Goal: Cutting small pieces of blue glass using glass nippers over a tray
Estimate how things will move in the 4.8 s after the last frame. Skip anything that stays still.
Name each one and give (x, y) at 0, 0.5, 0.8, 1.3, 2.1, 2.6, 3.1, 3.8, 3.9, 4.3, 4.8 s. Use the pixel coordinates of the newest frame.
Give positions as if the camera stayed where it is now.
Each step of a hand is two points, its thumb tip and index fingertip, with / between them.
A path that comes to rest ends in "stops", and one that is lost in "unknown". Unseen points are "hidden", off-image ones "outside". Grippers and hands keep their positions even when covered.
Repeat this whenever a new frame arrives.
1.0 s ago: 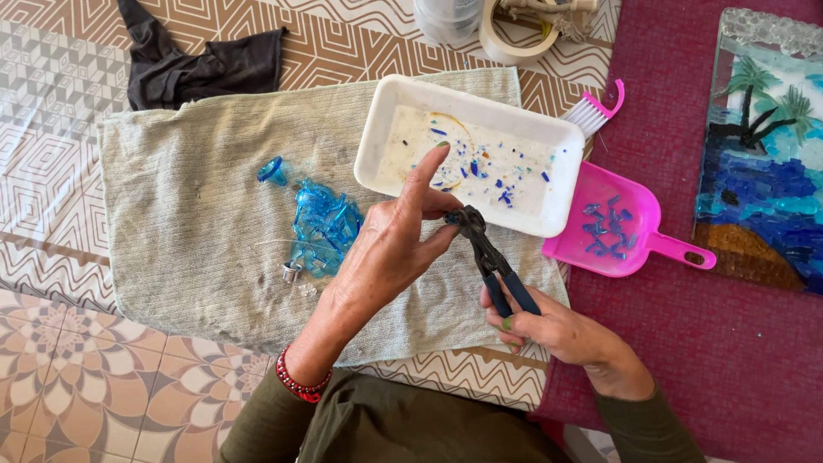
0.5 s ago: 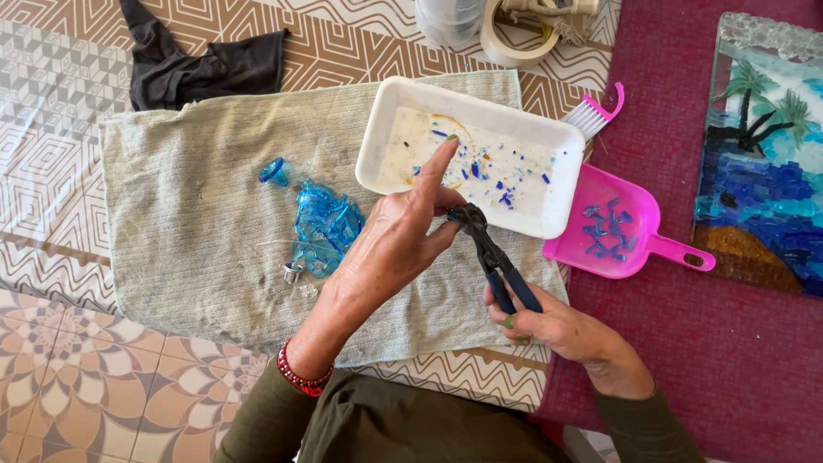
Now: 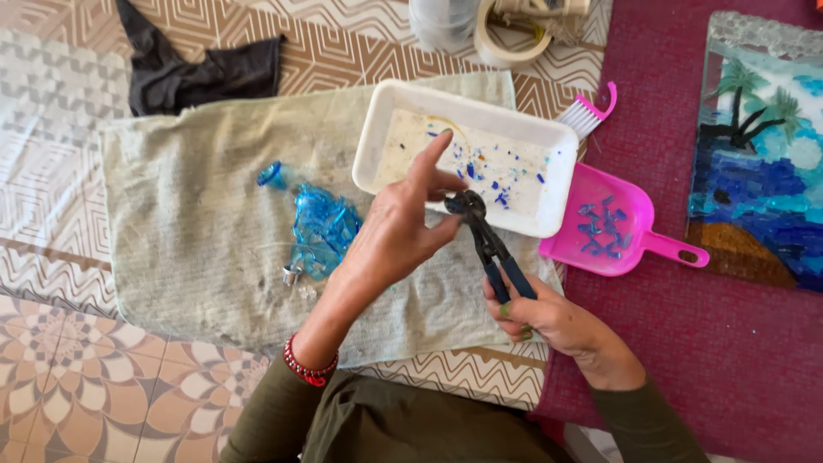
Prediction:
glass nippers with dark blue handles: (489, 246) (488, 207) (488, 208) (501, 204) (542, 194) (532, 202) (522, 208) (506, 218) (506, 218) stops
left hand: (452, 222)/(448, 133) (449, 119)/(488, 134) (455, 123)/(488, 137) (436, 126)/(483, 119) (472, 168)/(487, 153) (460, 161)/(483, 135) (458, 164)/(464, 154) (460, 165)/(459, 159) (459, 166)/(458, 159) (465, 168)/(466, 157) (468, 171)/(466, 160)
right hand: (499, 312)/(489, 302) (484, 276)/(473, 262) (480, 277)/(475, 265) (496, 269)/(485, 253) (523, 262)/(513, 242) (517, 272)/(505, 248) (511, 278)/(497, 254) (504, 286)/(490, 263) (502, 287)/(487, 265) stops

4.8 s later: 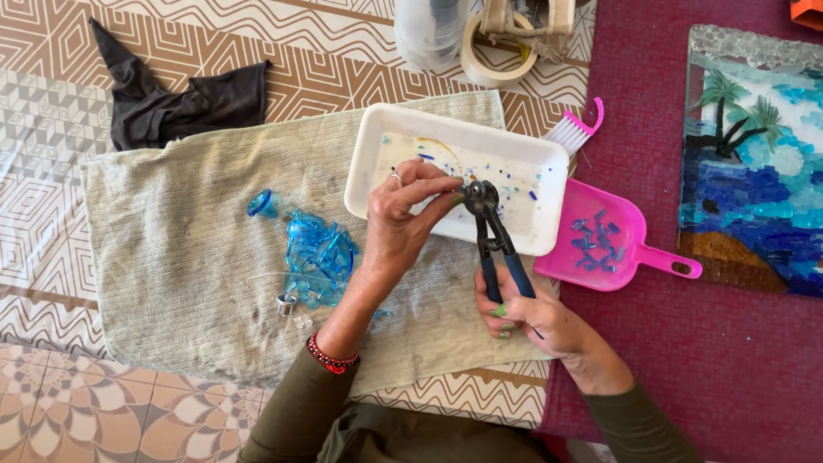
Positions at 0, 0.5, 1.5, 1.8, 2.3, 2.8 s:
glass nippers with dark blue handles: (495, 242) (492, 244) (504, 233) (509, 230) (725, 252) (635, 265)
left hand: (461, 195)/(459, 184) (466, 199)/(464, 186) (460, 193)/(460, 176) (450, 182)/(457, 172) (591, 226)/(603, 222) (413, 233)/(477, 183)
right hand: (499, 311)/(478, 287) (496, 317)/(470, 292) (506, 297)/(490, 282) (505, 297)/(490, 278) (618, 298)/(628, 270) (575, 303)/(578, 271)

